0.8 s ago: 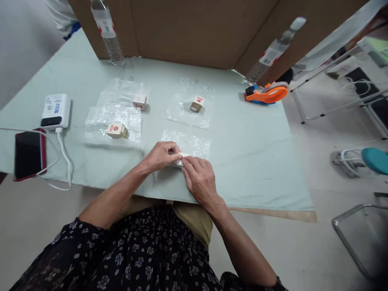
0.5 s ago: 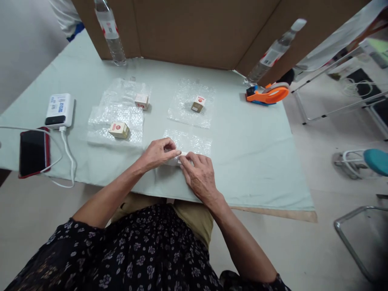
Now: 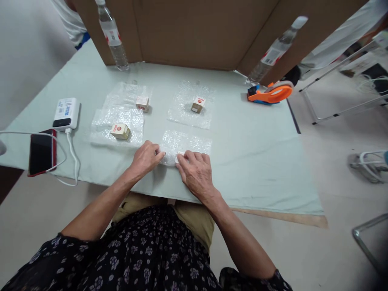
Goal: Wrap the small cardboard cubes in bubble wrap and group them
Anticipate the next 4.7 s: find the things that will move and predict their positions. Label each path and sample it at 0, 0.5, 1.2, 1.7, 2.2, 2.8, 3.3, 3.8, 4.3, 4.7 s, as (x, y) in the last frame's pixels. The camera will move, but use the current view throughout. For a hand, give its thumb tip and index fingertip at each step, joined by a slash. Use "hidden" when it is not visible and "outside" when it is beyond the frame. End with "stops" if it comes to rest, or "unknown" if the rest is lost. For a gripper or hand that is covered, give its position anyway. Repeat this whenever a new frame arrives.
small cardboard cube: (178, 160) (179, 161) (177, 161) hidden hidden (189, 161) (190, 163) hidden hidden hidden
bubble wrap sheet: (186, 147) (187, 148) (187, 147) (192, 144) (194, 146) (196, 154) (193, 150) (188, 149) stops
left hand: (163, 152)/(157, 157) (165, 156)/(153, 159) (167, 155)/(164, 153) (174, 152)/(172, 154) (178, 161)/(183, 163) (183, 161)/(187, 161) (186, 162)/(187, 162) (187, 162)/(188, 163) (184, 163)/(193, 154) (186, 162)/(188, 152)
right hand: (179, 162)/(178, 158) (181, 162)/(179, 158) (181, 161)/(179, 158) (183, 161)/(177, 157) (188, 166)/(183, 163) (211, 171)/(215, 167) (197, 161)/(205, 169) (194, 156)/(194, 163) (190, 167)/(187, 163) (193, 167)/(186, 165)

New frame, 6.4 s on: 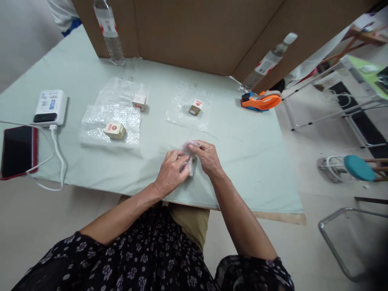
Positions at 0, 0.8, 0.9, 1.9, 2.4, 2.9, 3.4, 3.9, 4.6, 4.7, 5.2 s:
small cardboard cube: (188, 167) (183, 166) (183, 166) (180, 169) (181, 163) stops
bubble wrap sheet: (187, 158) (183, 165) (183, 165) (180, 166) (182, 162) (182, 162) (183, 162) (183, 162) (185, 160) (184, 161) (182, 162)
left hand: (185, 164)/(191, 160) (180, 164)/(182, 156) (180, 164)/(181, 157) (180, 166)/(179, 160) (180, 170)/(180, 148) (180, 171)/(183, 148) (182, 174)/(188, 147) (184, 170)/(188, 148) (186, 163)/(188, 145) (186, 162)/(187, 148) (184, 163)/(185, 155)
right hand: (188, 144)/(189, 149) (183, 176)/(181, 159) (185, 172)/(180, 159) (182, 167)/(178, 161) (184, 162)/(184, 156) (192, 162)/(193, 158) (191, 161)/(185, 158) (190, 160)/(189, 154) (189, 147)/(187, 150) (188, 151)/(185, 153) (185, 158)/(182, 161)

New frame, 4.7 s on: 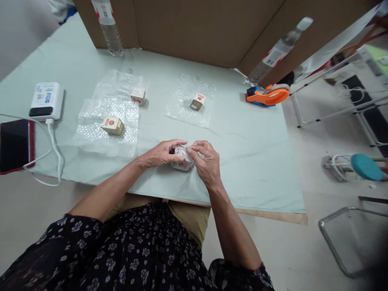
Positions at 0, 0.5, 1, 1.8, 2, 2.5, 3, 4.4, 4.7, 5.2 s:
small cardboard cube: (182, 159) (181, 161) (182, 161) (210, 145) (224, 132) (236, 119) stops
bubble wrap sheet: (183, 158) (181, 159) (182, 160) (208, 144) (222, 131) (234, 119) stops
small cardboard cube: (198, 102) (198, 102) (198, 102) (198, 102) (198, 102) (198, 102) (198, 102) (187, 155) stops
bubble wrap sheet: (190, 101) (190, 101) (190, 101) (190, 101) (190, 101) (190, 101) (190, 101) (185, 139) stops
left hand: (185, 159)/(187, 144) (184, 160)/(185, 152) (184, 158)/(185, 151) (199, 132)/(199, 131) (200, 147)/(199, 140) (197, 153)/(202, 149) (185, 122)/(190, 121) (179, 157)/(181, 159) (186, 152)/(182, 154) (182, 151)/(182, 155)
right hand: (188, 147)/(185, 150) (185, 155)/(181, 158) (197, 159)/(191, 153) (210, 147)/(213, 133) (225, 131)/(229, 121) (234, 116)/(240, 112) (204, 110)/(206, 100) (197, 156)/(193, 145) (197, 159)/(198, 156) (196, 156)/(197, 159)

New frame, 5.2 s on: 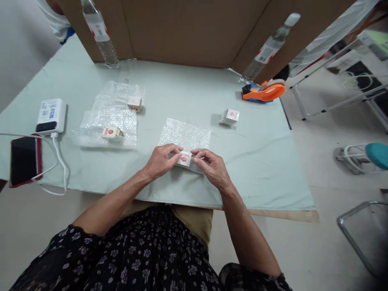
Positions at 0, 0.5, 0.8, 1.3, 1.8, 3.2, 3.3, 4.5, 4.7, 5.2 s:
small cardboard cube: (184, 159) (183, 161) (182, 161) (178, 162) (178, 163) hidden hidden (188, 169) (187, 168) (183, 166)
bubble wrap sheet: (185, 141) (185, 145) (186, 143) (184, 146) (185, 147) (194, 148) (197, 150) (188, 149) (186, 149) (183, 150)
left hand: (180, 154)/(180, 158) (178, 154)/(178, 158) (179, 154)/(179, 157) (162, 152)/(161, 146) (165, 156)/(155, 159) (180, 156)/(182, 158) (179, 158)/(183, 162) (182, 164)/(183, 164) (182, 164)/(183, 165) (181, 165)/(186, 165)
right hand: (193, 158)/(195, 161) (193, 156)/(194, 159) (190, 170)/(185, 165) (182, 166)/(176, 159) (182, 166)/(176, 159) (185, 175)/(178, 166) (187, 174)/(179, 166) (193, 162)/(198, 155) (190, 159)/(192, 157) (188, 167)/(182, 159)

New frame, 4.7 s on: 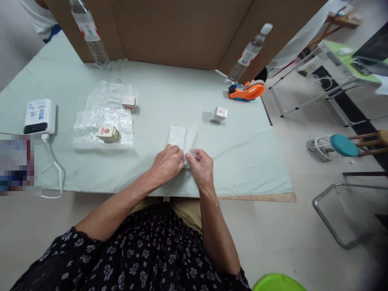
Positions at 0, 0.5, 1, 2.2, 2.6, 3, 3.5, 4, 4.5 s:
small cardboard cube: (184, 161) (181, 159) (178, 157) (183, 159) (184, 159) (183, 159) (176, 155) (178, 161) (179, 159)
bubble wrap sheet: (182, 143) (180, 144) (179, 141) (182, 143) (182, 144) (182, 143) (178, 152) (179, 161) (179, 156)
left hand: (178, 158)/(180, 159) (178, 160)/(182, 159) (179, 157)/(179, 153) (181, 159)/(185, 153) (181, 159)/(185, 155) (180, 159)/(184, 154) (177, 155)/(174, 144) (174, 164)/(182, 150) (179, 159)/(180, 154)
right hand: (186, 153)/(187, 151) (185, 160)/(179, 153) (182, 165)/(177, 156) (188, 134)/(186, 125) (180, 132)/(186, 131) (180, 129)/(182, 129) (182, 146)/(181, 146) (181, 164)/(174, 159) (184, 152)/(180, 152)

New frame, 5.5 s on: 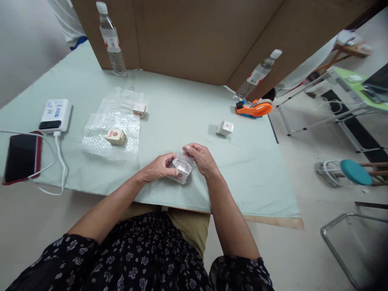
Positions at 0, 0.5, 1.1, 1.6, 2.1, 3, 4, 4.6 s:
small cardboard cube: (181, 171) (179, 167) (181, 169) (181, 167) (209, 128) (212, 122) stops
bubble wrap sheet: (182, 166) (179, 165) (181, 167) (181, 166) (207, 128) (210, 124) stops
small cardboard cube: (116, 137) (116, 137) (116, 137) (116, 137) (116, 137) (116, 137) (118, 135) (165, 159)
bubble wrap sheet: (112, 136) (112, 136) (112, 136) (112, 136) (112, 136) (112, 136) (108, 134) (146, 161)
left hand: (180, 173)/(183, 161) (181, 164)/(182, 160) (183, 164)/(182, 158) (183, 161)/(180, 156) (210, 121)/(206, 122) (204, 132)/(201, 124) (95, 155)/(104, 154) (144, 185)/(149, 186)
right hand: (185, 145)/(184, 150) (185, 154)/(184, 157) (186, 159)/(183, 163) (204, 165)/(205, 157) (221, 175)/(220, 171) (221, 178)/(219, 174) (118, 142)/(116, 129) (166, 166)/(165, 154)

